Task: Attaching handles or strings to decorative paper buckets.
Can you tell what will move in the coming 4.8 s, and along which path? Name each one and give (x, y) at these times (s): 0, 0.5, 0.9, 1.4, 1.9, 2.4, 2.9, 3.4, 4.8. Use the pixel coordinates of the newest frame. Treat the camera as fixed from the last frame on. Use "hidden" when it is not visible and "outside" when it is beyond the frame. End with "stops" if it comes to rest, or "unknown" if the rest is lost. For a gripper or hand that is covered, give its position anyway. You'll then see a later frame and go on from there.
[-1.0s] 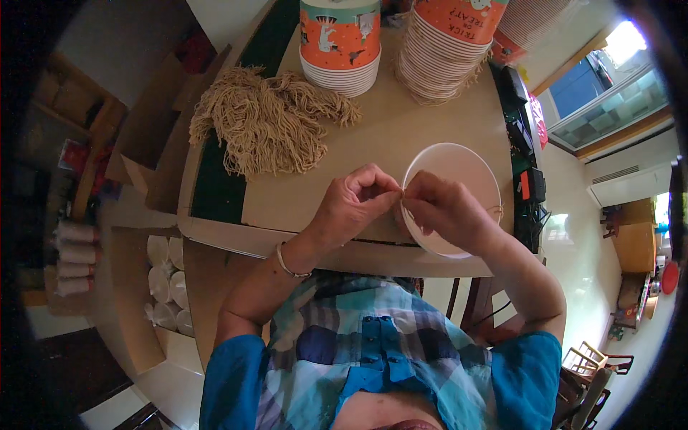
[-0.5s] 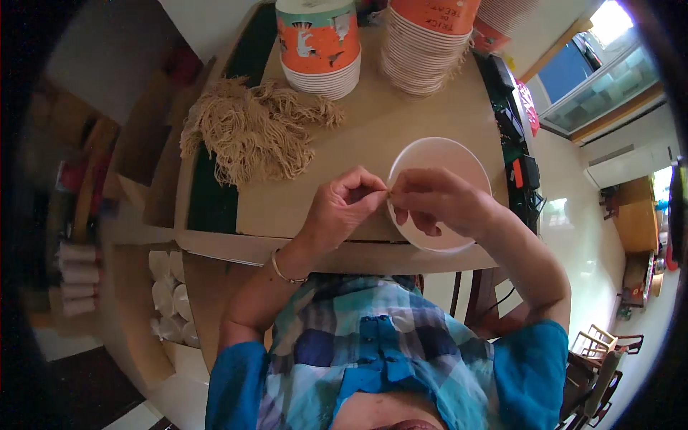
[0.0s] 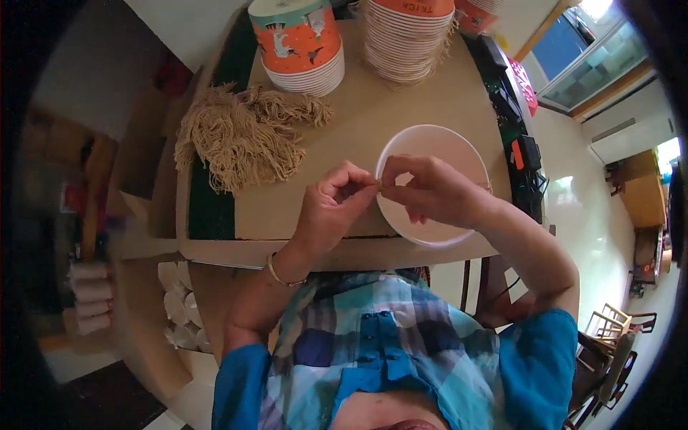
tan twine handle: (380, 185) (381, 188) (383, 185) (384, 188) (386, 187) (385, 186) (386, 187) (389, 189) (391, 166)

